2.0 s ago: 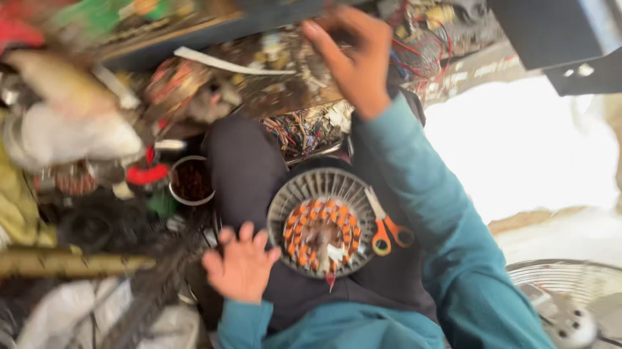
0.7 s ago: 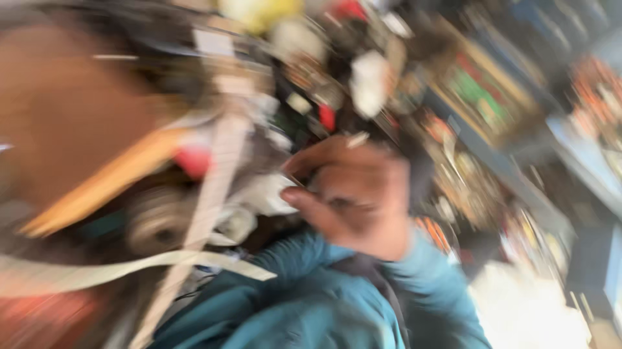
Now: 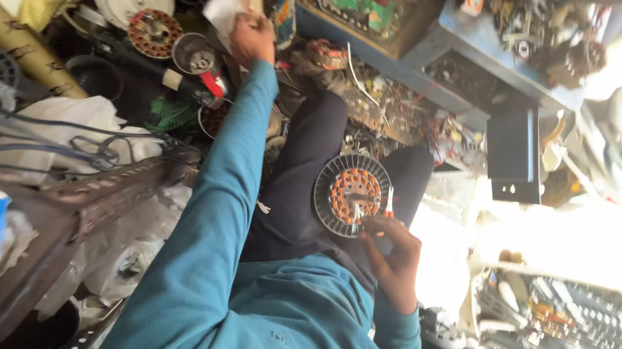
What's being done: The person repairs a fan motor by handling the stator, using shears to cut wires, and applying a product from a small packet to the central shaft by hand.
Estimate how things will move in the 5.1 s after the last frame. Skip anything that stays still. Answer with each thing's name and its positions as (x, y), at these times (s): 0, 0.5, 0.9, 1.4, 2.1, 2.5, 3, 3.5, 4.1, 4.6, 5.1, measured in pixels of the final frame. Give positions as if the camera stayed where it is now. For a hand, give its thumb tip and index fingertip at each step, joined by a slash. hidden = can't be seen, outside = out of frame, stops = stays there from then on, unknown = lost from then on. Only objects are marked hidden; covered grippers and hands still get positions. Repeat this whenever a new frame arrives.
red and white plastic packet: (251, 10) (297, 95) (336, 188) (335, 187) (331, 178) (287, 160) (250, 163) hidden outside hidden hidden
thin white cable tie: hidden hidden hidden hidden hidden (332, 218) (301, 166) (285, 186) (251, 227) (338, 248) (353, 251)
left hand: (264, 15)/(254, 20) (301, 97)/(298, 93) (349, 234)/(346, 236) (335, 214)/(331, 189) (325, 200)/(318, 196) (275, 183)/(272, 163) (264, 202)/(260, 175) (272, 248)/(267, 230) (267, 239)/(271, 241) (359, 255)/(352, 252) (353, 253)/(347, 249)
right hand: (363, 232)/(365, 221) (393, 214)/(399, 192) (350, 223)/(359, 208) (362, 222)/(366, 214) (365, 218)/(344, 209) (342, 232)/(340, 235) (313, 195)/(311, 186) unknown

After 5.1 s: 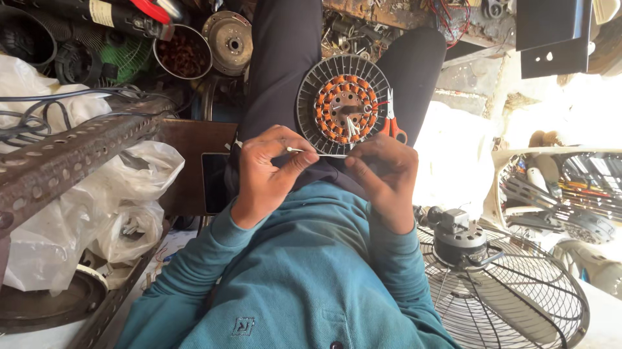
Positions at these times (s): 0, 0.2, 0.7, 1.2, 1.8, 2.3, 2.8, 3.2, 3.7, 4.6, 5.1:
copper-wound fan stator with shaft: (346, 109) (346, 109) (346, 109) (346, 116) (325, 120) (336, 124) (353, 128) (344, 111) (336, 110) stops
thin white cable tie: (321, 154) (331, 152) (345, 153) (381, 157) (384, 132) (382, 138) hidden hidden hidden hidden hidden
left hand: (318, 154)/(313, 152) (318, 154)/(309, 152) (345, 160)/(340, 130) (355, 90)/(362, 91) (326, 88)/(338, 88) (335, 91)/(347, 91) (354, 93)/(360, 96) (366, 116)/(368, 102) (321, 124)/(316, 102) (277, 81)/(278, 79) outside
right hand: (349, 164)/(353, 160) (360, 151)/(365, 145) (351, 158)/(354, 149) (389, 166)/(394, 160) (381, 158)/(388, 151) (381, 147)/(389, 140) (373, 138)/(393, 149) (388, 130)/(393, 123) (417, 103)/(430, 82) (349, 2)/outside (459, 12)/(465, 1)

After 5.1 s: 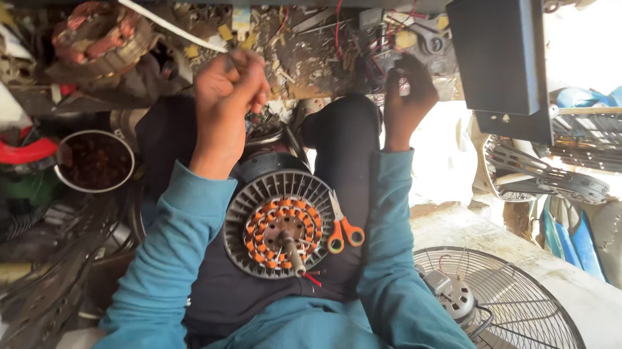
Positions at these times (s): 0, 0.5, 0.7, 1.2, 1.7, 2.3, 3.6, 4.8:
orange-handled scissors: (341, 225) (341, 225) (341, 225) (341, 225) (341, 225) (341, 225) (341, 225) (311, 137)
left hand: (248, 68)/(254, 70) (294, 87)/(294, 86) (302, 97)/(303, 95) (309, 101)/(307, 102) (308, 101)/(307, 102) (304, 100)/(304, 101) (305, 110)/(311, 112) (290, 90)/(289, 82)
right hand: (399, 70)/(404, 59) (360, 63)/(357, 57) (370, 57)/(369, 49) (357, 65)/(357, 40) (406, 52)/(407, 29) (416, 51)/(420, 32) (336, 159)/(330, 137) (304, 158)/(303, 134)

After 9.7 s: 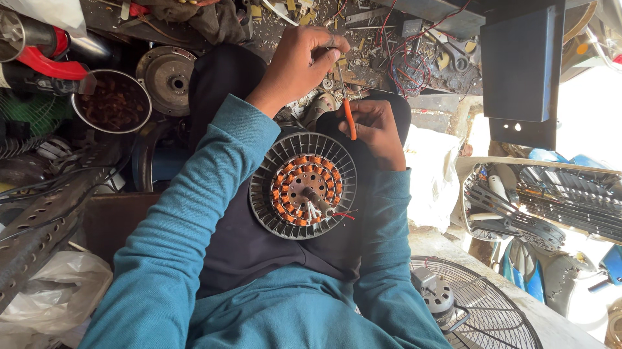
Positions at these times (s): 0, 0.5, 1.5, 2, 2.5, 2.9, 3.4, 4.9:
orange-handled scissors: (347, 105) (350, 104) (363, 101) (361, 100) (363, 101) (366, 103) (360, 96) (384, 150)
small yellowish insulation piece: (339, 58) (345, 57) (355, 70) (356, 73) (356, 75) (359, 76) (358, 68) hidden
left hand: (337, 54)/(344, 49) (340, 53)/(350, 42) (351, 63)/(349, 58) (352, 66)/(352, 61) (352, 69)/(350, 63) (354, 73)/(353, 67) (355, 63)/(353, 57) (344, 76)/(336, 70)
right hand: (342, 129)/(340, 113) (343, 129)/(342, 113) (369, 125)/(347, 109) (369, 126)/(346, 107) (370, 127)/(346, 110) (374, 126)/(348, 111) (364, 116)/(344, 101) (378, 162)/(393, 161)

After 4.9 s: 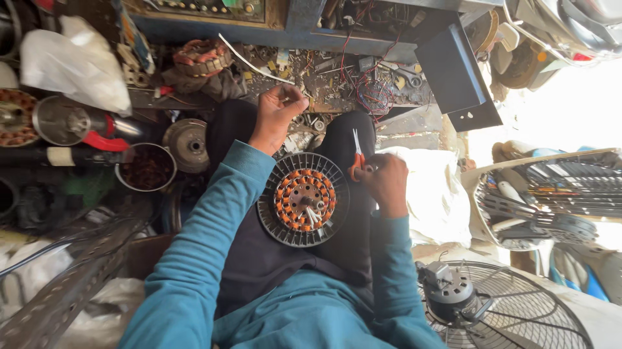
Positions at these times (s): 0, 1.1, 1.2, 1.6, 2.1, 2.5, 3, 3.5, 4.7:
copper-wound fan stator with shaft: (304, 200) (304, 200) (304, 200) (304, 200) (304, 200) (304, 200) (299, 188) (298, 187) (293, 188)
small yellowish insulation piece: hidden (241, 257) (249, 271) (275, 278) (291, 230) (308, 220) hidden hidden hidden
left hand: (306, 103)/(299, 99) (237, 262)/(232, 268) (247, 274)/(240, 281) (273, 281)/(268, 279) (291, 231)/(284, 224) (303, 223)/(293, 213) (297, 217)/(291, 201) (300, 218)/(292, 193) (294, 216)/(287, 191)
right hand: (355, 167)/(368, 164) (348, 222)/(342, 215) (302, 267)/(292, 257) (279, 278)/(278, 275) (364, 195)/(372, 196) (322, 220)/(318, 207) (322, 198)/(322, 193) (313, 200)/(311, 193) (308, 203)/(303, 192)

